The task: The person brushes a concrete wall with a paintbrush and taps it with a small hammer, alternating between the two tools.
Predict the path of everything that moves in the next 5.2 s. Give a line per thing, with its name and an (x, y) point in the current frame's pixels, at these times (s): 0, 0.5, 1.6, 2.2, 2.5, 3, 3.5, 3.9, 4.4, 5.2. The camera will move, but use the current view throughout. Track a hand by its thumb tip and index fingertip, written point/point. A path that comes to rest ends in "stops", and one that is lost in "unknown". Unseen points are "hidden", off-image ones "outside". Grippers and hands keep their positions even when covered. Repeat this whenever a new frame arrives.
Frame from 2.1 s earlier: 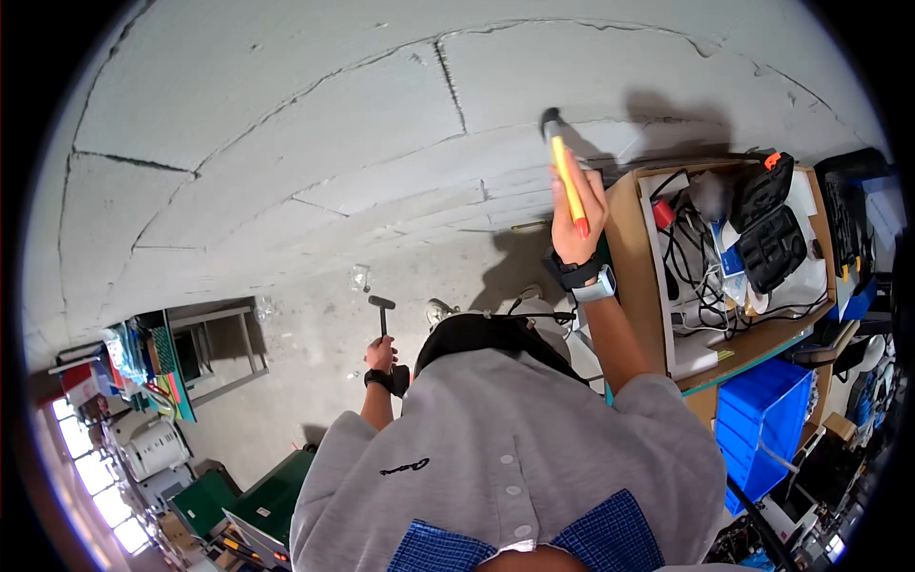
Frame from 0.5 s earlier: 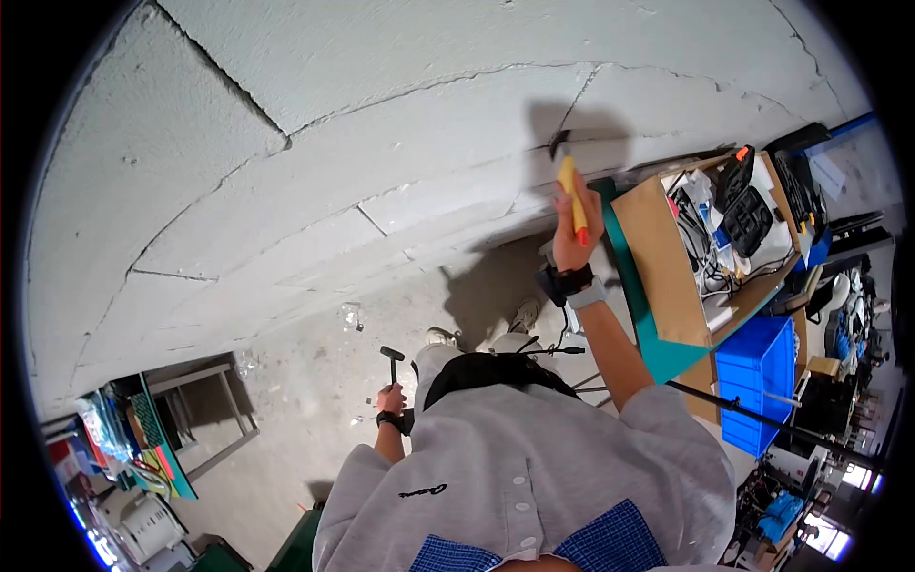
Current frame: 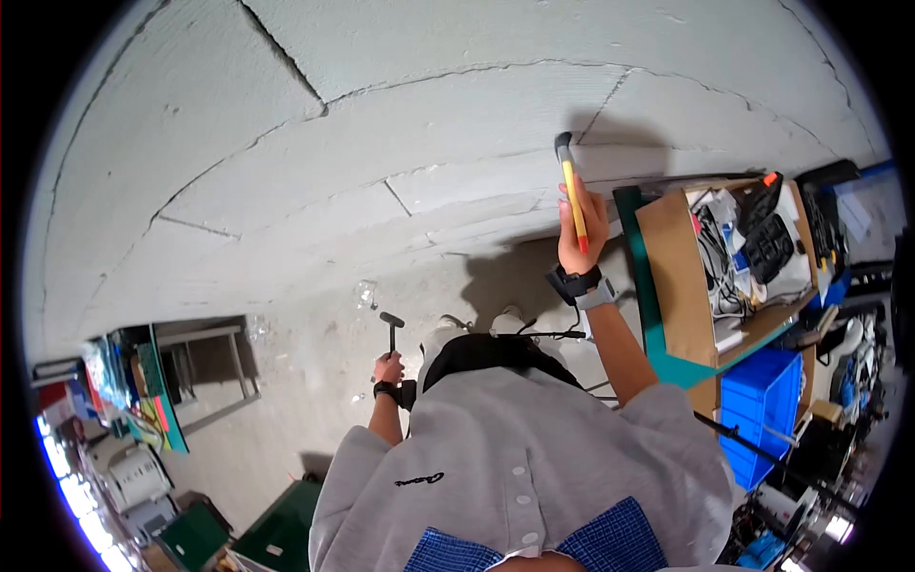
yellow-handled paintbrush: (572, 190) (569, 197) (544, 201) (449, 216) (465, 213) (436, 218) (420, 223) (421, 226) (466, 243) (691, 213)
small black hammer: (392, 335) (391, 356) (356, 364) (343, 378) (343, 372) (344, 377) (339, 369) (341, 376) (350, 359) (399, 302)
left hand: (397, 349)/(400, 351) (400, 369)/(403, 372) (362, 376)/(367, 378) (348, 390)/(353, 392) (347, 385)/(353, 388) (348, 389)/(353, 392) (342, 383)/(347, 386) (344, 387)/(350, 390) (353, 372)/(358, 376) (401, 318)/(401, 321)
right hand: (565, 197)/(576, 171) (568, 205)/(573, 179) (526, 207)/(544, 180) (447, 224)/(455, 194) (457, 216)/(468, 191) (436, 221)/(442, 194) (416, 230)/(416, 201) (420, 234)/(419, 206) (464, 247)/(468, 221) (703, 219)/(699, 209)

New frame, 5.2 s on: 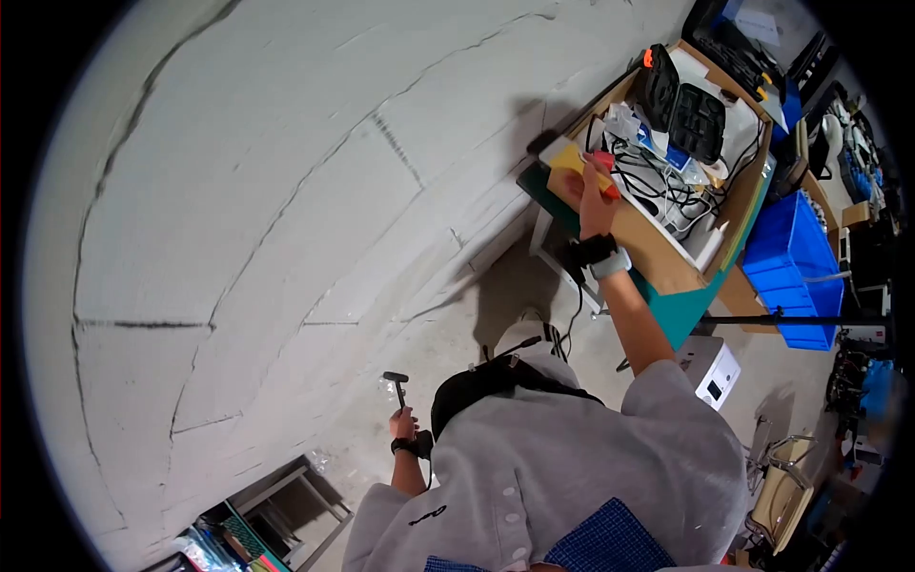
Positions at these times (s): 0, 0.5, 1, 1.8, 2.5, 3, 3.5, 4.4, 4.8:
yellow-handled paintbrush: (575, 163) (574, 124) (568, 121) (553, 142) (547, 151) (542, 166) (542, 171) (537, 176) (542, 155)
small black hammer: (399, 390) (409, 362) (398, 348) (411, 367) (419, 361) (417, 366) stops
left hand: (407, 403)/(411, 404) (416, 375)/(420, 379) (406, 361)/(409, 365) (417, 380)/(421, 383) (425, 375)/(428, 379) (425, 381)/(426, 383) stops
right hand: (589, 161)/(582, 152) (589, 124)/(580, 120) (565, 127)/(571, 115) (546, 149)/(554, 131) (545, 161)/(551, 139) (539, 175)/(542, 157) (539, 179)/(544, 160) (535, 182)/(538, 168) (544, 165)/(547, 145)

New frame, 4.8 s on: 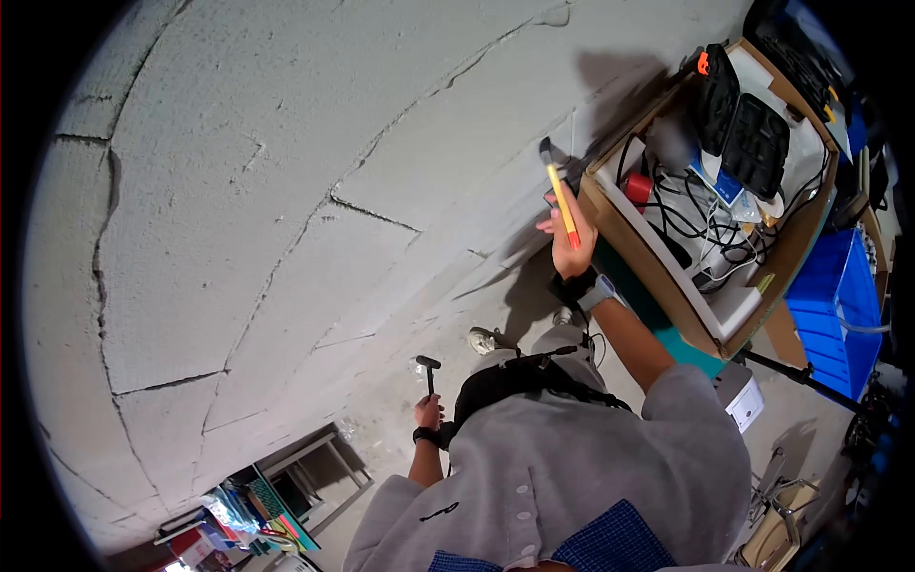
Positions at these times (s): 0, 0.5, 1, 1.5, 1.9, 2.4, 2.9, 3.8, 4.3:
yellow-handled paintbrush: (559, 192) (553, 205) (572, 193) (568, 192) (569, 198) (559, 202) (559, 210) (558, 219) (566, 212)
right hand: (559, 205)/(566, 178) (554, 218)/(557, 187) (569, 204)/(576, 177) (562, 201)/(570, 175) (565, 209)/(569, 184) (557, 210)/(565, 187) (557, 218)/(561, 196) (559, 224)/(558, 204) (567, 218)/(567, 197)

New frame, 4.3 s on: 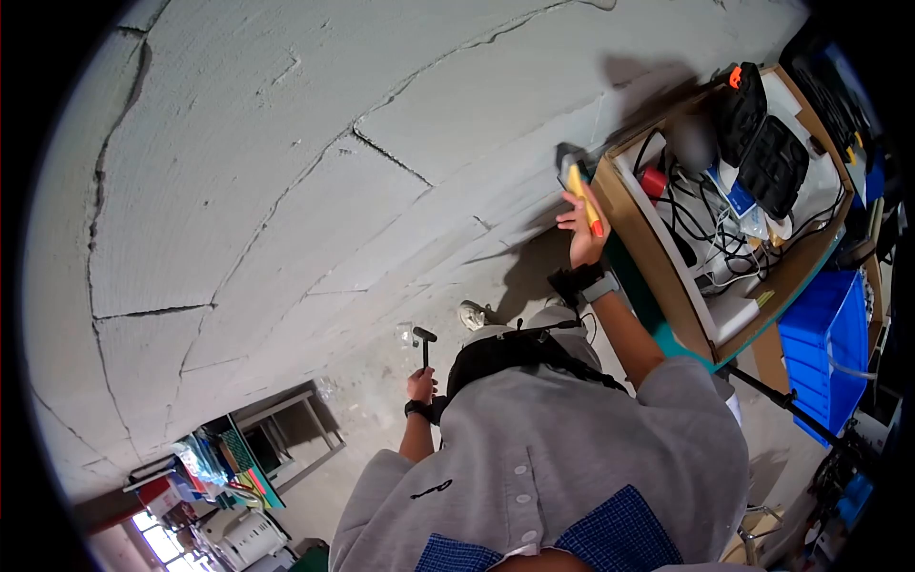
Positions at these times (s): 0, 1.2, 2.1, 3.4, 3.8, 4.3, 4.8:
yellow-handled paintbrush: (580, 192) (534, 196) (548, 190) (577, 184) stops
right hand: (581, 198)/(583, 178) (541, 204)/(543, 175) (547, 202)/(547, 174) (574, 194)/(579, 170) stops

